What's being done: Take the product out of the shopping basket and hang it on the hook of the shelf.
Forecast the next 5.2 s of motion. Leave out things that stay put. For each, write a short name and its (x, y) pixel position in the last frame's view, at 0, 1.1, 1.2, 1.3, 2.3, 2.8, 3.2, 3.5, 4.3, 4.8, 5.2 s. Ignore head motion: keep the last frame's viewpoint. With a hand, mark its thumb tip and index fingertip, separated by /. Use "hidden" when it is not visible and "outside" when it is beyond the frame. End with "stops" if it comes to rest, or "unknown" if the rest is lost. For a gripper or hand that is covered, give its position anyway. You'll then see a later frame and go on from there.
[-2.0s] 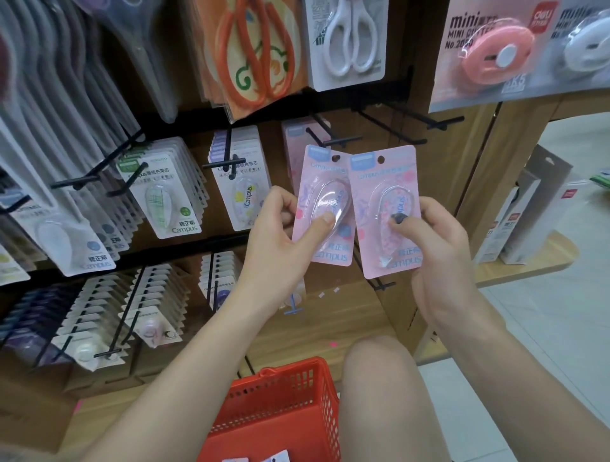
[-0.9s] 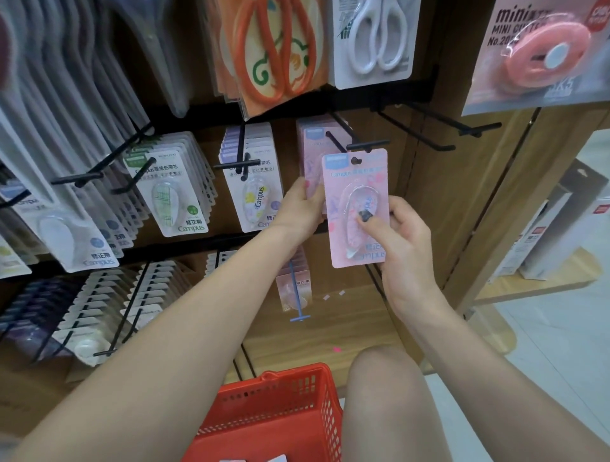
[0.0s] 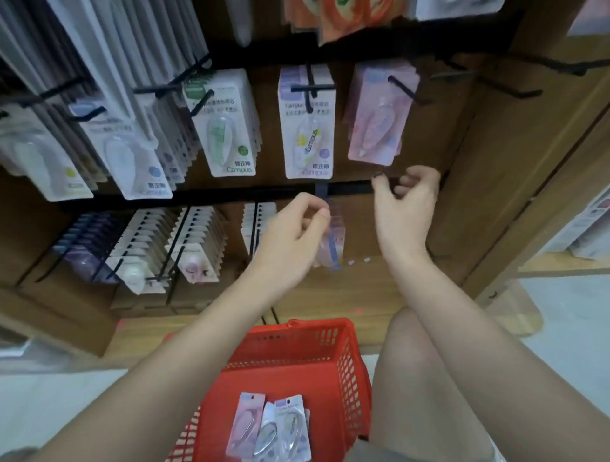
pink correction tape pack: (246, 424) (248, 422) (248, 422) (250, 422) (265, 449) (245, 398) (239, 363) (248, 314) (302, 219) (303, 204) (311, 194)
white correction tape pack: (292, 428) (290, 429) (290, 431) (296, 431) (297, 430) (283, 381) (284, 348) (331, 308) (434, 148) (422, 150) (389, 118)
white correction tape pack: hidden hidden hidden outside outside (282, 413) (278, 377) (299, 300) (351, 213) (350, 204) (355, 192)
white correction tape pack: (268, 436) (268, 444) (268, 444) (270, 445) (282, 448) (266, 396) (265, 359) (281, 311) (342, 218) (342, 204) (347, 193)
left hand: (323, 210)/(333, 215) (258, 427)/(232, 422) (258, 429)/(230, 425) (259, 429)/(227, 424) (279, 442)/(260, 432) (262, 402)/(258, 391) (259, 366)/(263, 339) (281, 314)/(281, 277) (329, 228)/(324, 193) (329, 217)/(322, 184) (334, 205)/(330, 178)
right hand: (380, 175)/(405, 171) (282, 435)/(309, 433) (282, 436)/(302, 436) (287, 438)/(300, 438) (293, 440)/(304, 432) (282, 387)/(286, 376) (289, 349)/(287, 325) (332, 305)/(330, 276) (425, 158)/(417, 147) (415, 159)/(408, 158) (380, 119)/(385, 141)

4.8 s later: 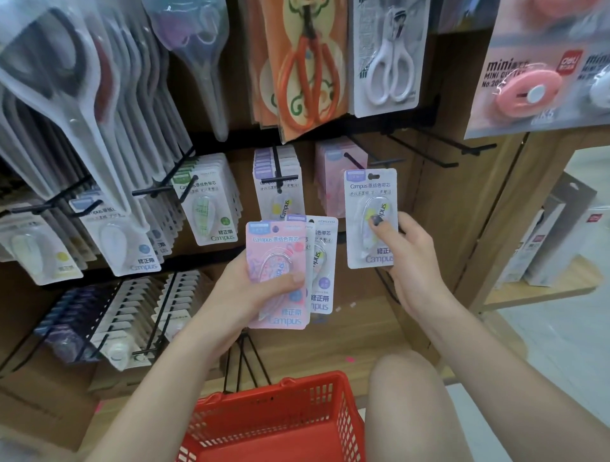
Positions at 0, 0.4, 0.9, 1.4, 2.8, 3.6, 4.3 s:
pink correction tape pack: (277, 274) (284, 265) (296, 264) (293, 256) (286, 248) (306, 269) (299, 258)
white correction tape pack: (371, 218) (347, 187) (346, 186) (346, 186) hidden hidden hidden
white correction tape pack: (320, 265) (323, 253) (338, 252) (383, 222) (353, 191) stops
white correction tape pack: (310, 271) (314, 261) (326, 261) (327, 256) (332, 255) (347, 261) (332, 253)
left hand: (303, 277)/(296, 248) (308, 265)/(302, 242) (319, 264)/(315, 240) (317, 261)/(316, 242) (308, 242)/(300, 227) (308, 254)/(313, 244) (295, 241)/(302, 234)
right hand: (371, 220)/(367, 218) (341, 186)/(349, 201) (341, 254)/(331, 251) (394, 230)/(384, 222) (342, 252)/(331, 243) (347, 252)/(334, 244) (358, 205)/(382, 179)

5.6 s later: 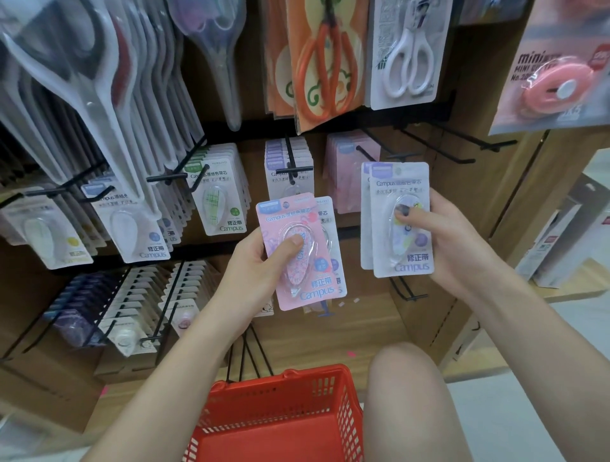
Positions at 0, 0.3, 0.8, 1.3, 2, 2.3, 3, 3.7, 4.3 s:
pink correction tape pack: (297, 251) (273, 257) (221, 264) (226, 263) (224, 260) (223, 261) (220, 261) (238, 255) (286, 257)
white correction tape pack: (367, 217) (323, 255) (264, 236) (259, 225) (274, 215) (273, 206) (273, 206) hidden hidden
white correction tape pack: (401, 219) (360, 251) (296, 235) (290, 234) (302, 225) (304, 227) (298, 239) (292, 208) (280, 194)
white correction tape pack: (330, 248) (307, 253) (257, 257) (261, 257) (259, 254) (258, 255) (257, 254) (275, 249) hidden
left hand: (295, 234)/(303, 225) (269, 239)/(280, 234) (215, 249)/(228, 241) (221, 247)/(232, 238) (217, 245)/(225, 237) (216, 245)/(226, 238) (215, 246)/(226, 235) (235, 241)/(242, 229) (288, 249)/(275, 244)
right hand: (397, 215)/(384, 191) (354, 249)/(349, 219) (294, 230)/(293, 208) (286, 224)/(289, 202) (298, 224)/(297, 199) (297, 219)/(299, 202) (299, 237)/(296, 215) (282, 205)/(311, 212) (292, 266)/(299, 247)

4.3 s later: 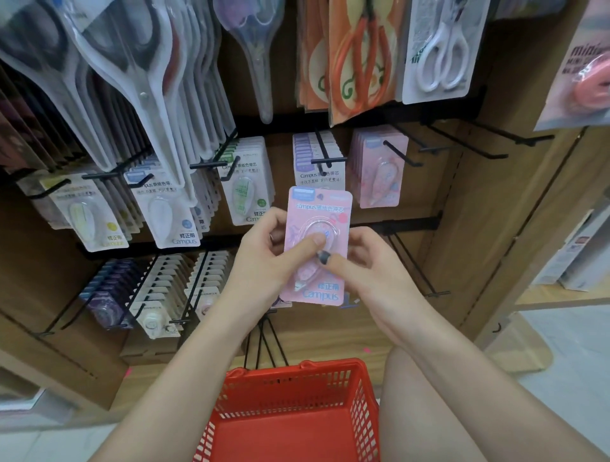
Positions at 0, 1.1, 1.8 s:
pink correction tape pack: (315, 246) (420, 209) (388, 180)
white correction tape pack: hidden (331, 221) (325, 204)
left hand: (318, 238)/(305, 233) (325, 218)/(314, 217) (323, 201)/(311, 203)
right hand: (322, 254)/(327, 237) (425, 217)/(427, 193) (392, 184)/(395, 188)

